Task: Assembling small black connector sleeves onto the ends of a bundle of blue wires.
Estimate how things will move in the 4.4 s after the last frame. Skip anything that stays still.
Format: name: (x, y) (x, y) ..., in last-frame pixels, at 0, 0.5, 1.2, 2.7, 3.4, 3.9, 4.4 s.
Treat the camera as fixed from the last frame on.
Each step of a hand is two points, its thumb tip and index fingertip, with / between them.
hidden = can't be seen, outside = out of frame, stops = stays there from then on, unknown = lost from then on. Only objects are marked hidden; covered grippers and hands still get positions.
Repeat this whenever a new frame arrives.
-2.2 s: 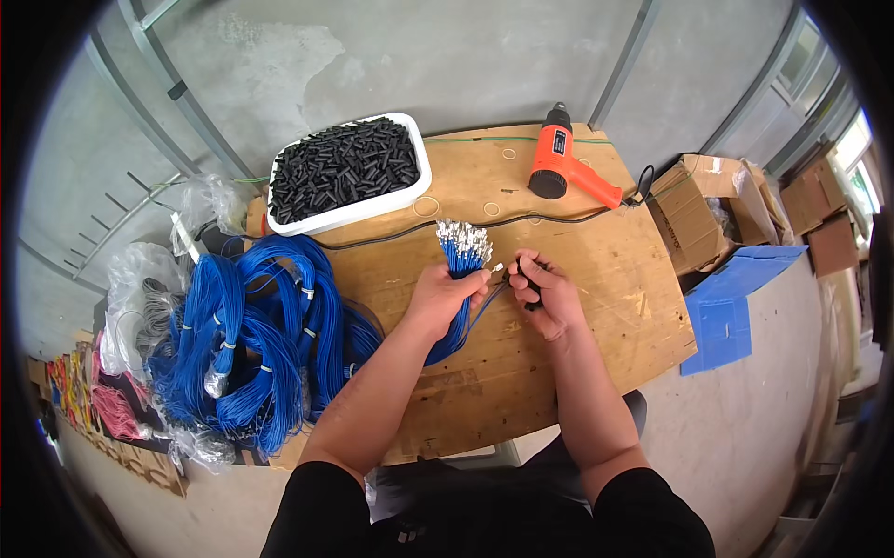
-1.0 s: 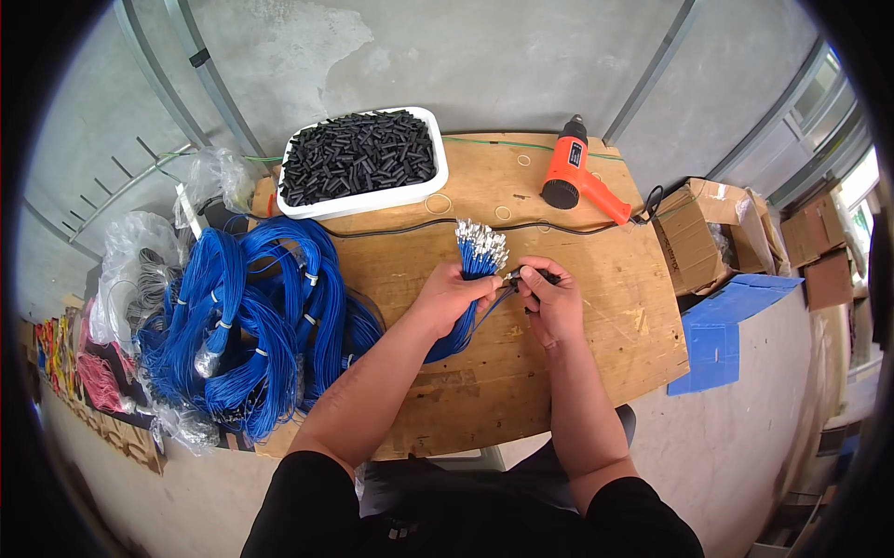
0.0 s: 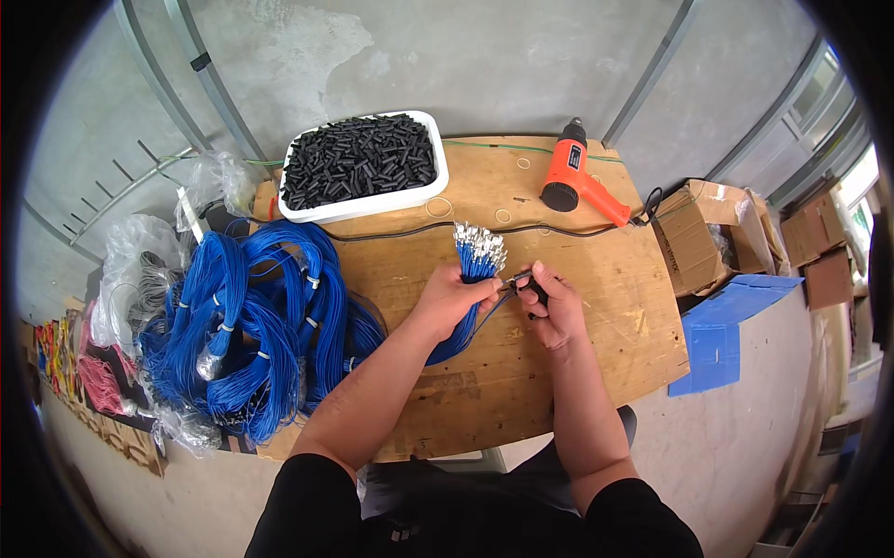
black connector sleeve: hidden hidden hidden hidden (537, 314) (499, 338) (499, 338)
right hand: (540, 263)/(528, 268) (531, 269)/(521, 273) (531, 270)/(525, 274) (522, 273)/(521, 273) (535, 270)/(531, 261) (516, 276)/(514, 275) (522, 272)/(521, 277)

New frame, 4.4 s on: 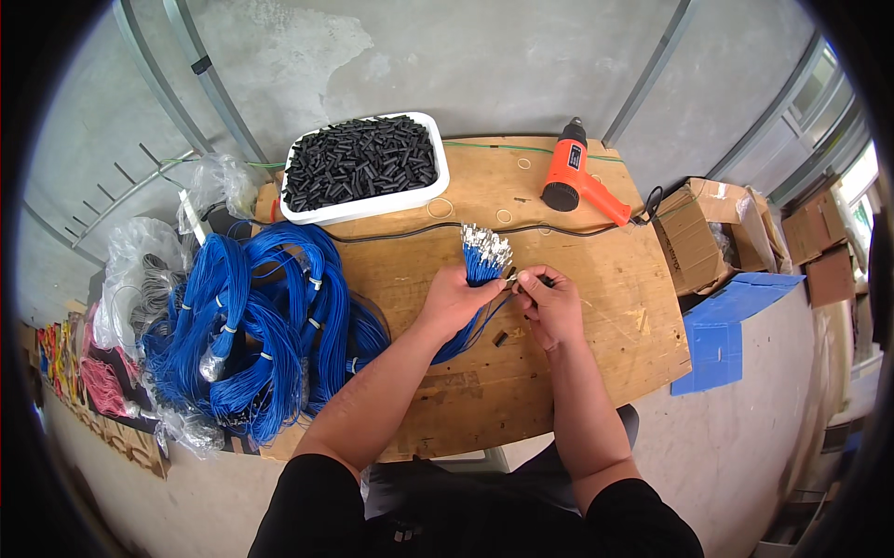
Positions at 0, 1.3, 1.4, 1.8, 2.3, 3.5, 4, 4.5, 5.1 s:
right hand: (523, 272)/(522, 277) (528, 271)/(525, 263) (528, 272)/(526, 263) (529, 271)/(527, 266) (534, 269)/(532, 266) (548, 262)/(541, 264) (527, 272)/(526, 274) (552, 259)/(528, 258) (537, 266)/(525, 262)

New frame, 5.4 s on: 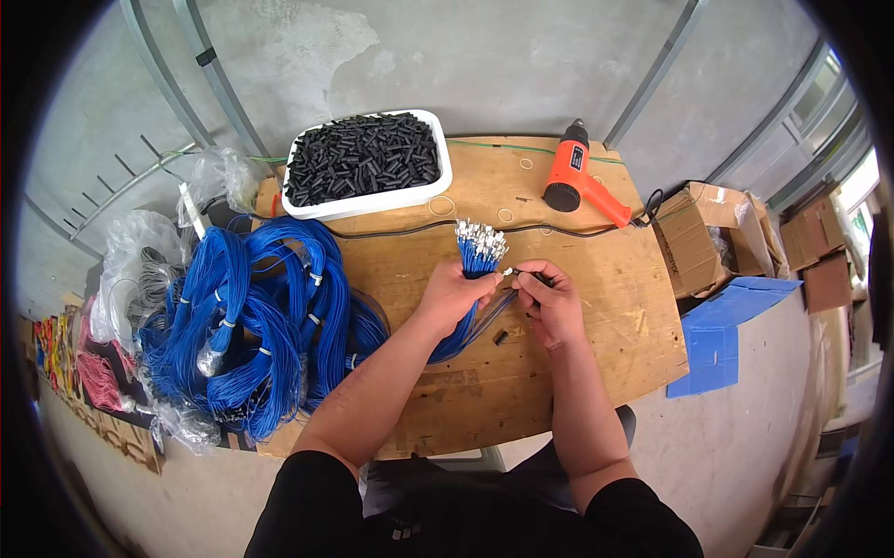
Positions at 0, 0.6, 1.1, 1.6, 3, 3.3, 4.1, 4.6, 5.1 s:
handful of black connector sleeves: (542, 280) (550, 281) (550, 280) (540, 292) (594, 371) (585, 340) (561, 265) (547, 265) (542, 268)
right hand: (525, 274)/(519, 264) (526, 272)/(524, 263) (525, 273)/(526, 272) (542, 263)/(532, 272) (572, 372)/(568, 367) (570, 408)/(557, 397) (547, 252)/(544, 242) (524, 266)/(516, 262) (519, 270)/(517, 272)

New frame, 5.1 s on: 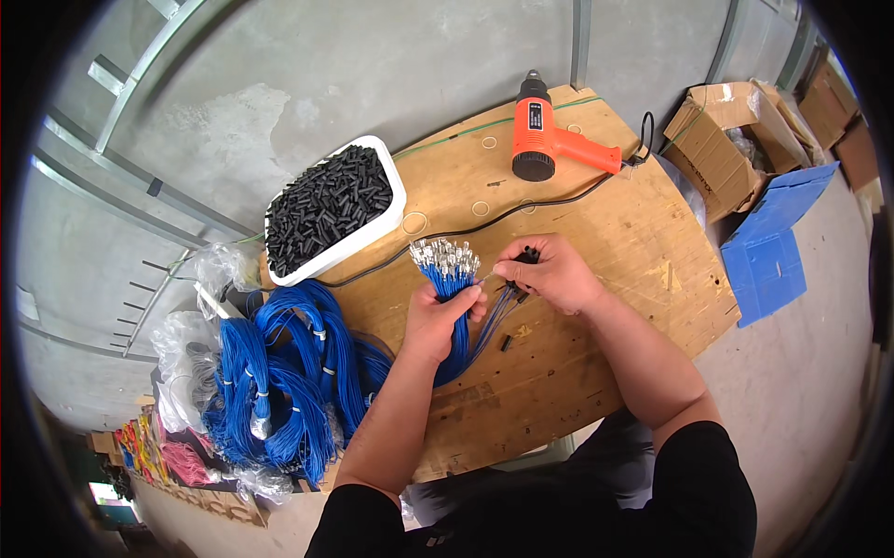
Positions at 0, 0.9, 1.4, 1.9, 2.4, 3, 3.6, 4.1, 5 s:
handful of black connector sleeves: (527, 257) (536, 250) (532, 255) (530, 255) (534, 251) (532, 276) (538, 267) (524, 260) (536, 262)
right hand: (500, 268)/(501, 270) (510, 260)/(505, 252) (506, 267)/(503, 260) (503, 263)/(502, 260) (509, 256)/(509, 255) (508, 255)/(503, 261) (522, 239)/(508, 244) (501, 262)/(503, 266) (527, 240)/(515, 240)

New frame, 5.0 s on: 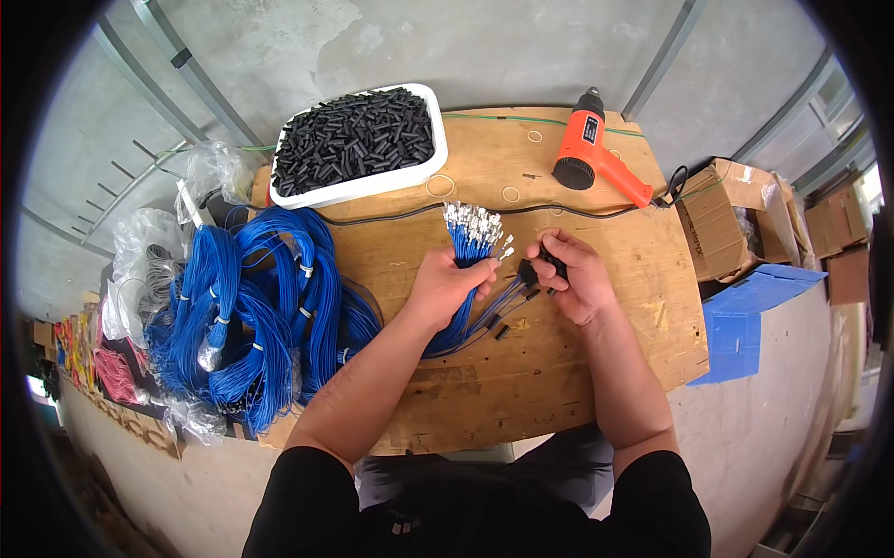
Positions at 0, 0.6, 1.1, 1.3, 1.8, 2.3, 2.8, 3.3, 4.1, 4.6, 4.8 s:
handful of black connector sleeves: (553, 262) (574, 252) (564, 261) (558, 263) (557, 260) (552, 254) (555, 255) (555, 255) (552, 272) (548, 278) (558, 267)
black connector sleeve: hidden (565, 274) (557, 287) (553, 290) (546, 320) stops
right hand: (552, 239)/(540, 235) (572, 228)/(560, 219) (560, 237)/(546, 232) (551, 243)/(537, 237) (538, 250)/(533, 243) (529, 256)/(530, 245) (528, 254)/(524, 244) (529, 254)/(525, 248) (541, 247)/(537, 248) (532, 254)/(531, 256) (543, 246)/(539, 244)

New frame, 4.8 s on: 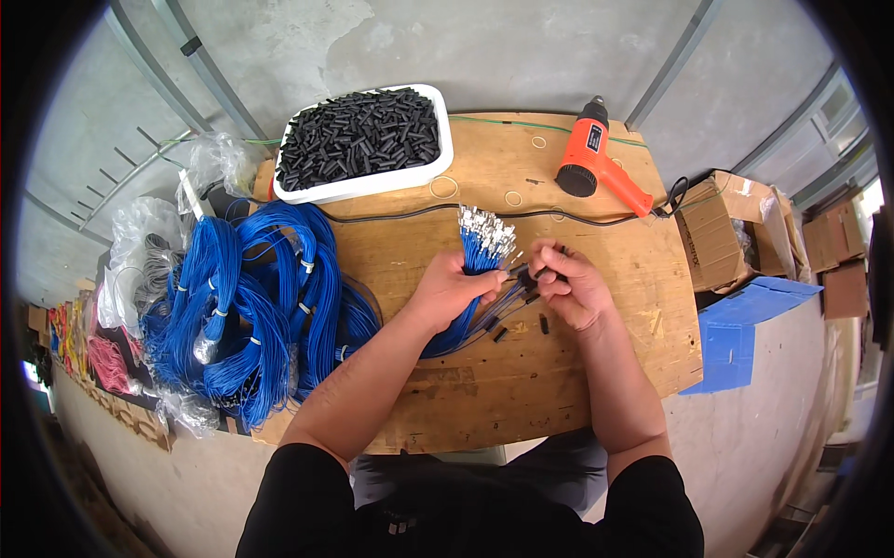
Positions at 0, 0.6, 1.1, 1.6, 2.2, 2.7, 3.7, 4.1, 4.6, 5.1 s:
right hand: (545, 251)/(541, 249) (552, 248)/(540, 240) (528, 258)/(525, 254) (525, 259)/(518, 256) (531, 256)/(527, 248) (529, 260)/(526, 252) (546, 246)/(535, 252) (538, 251)/(533, 257) (544, 246)/(538, 239) (531, 256)/(531, 257)

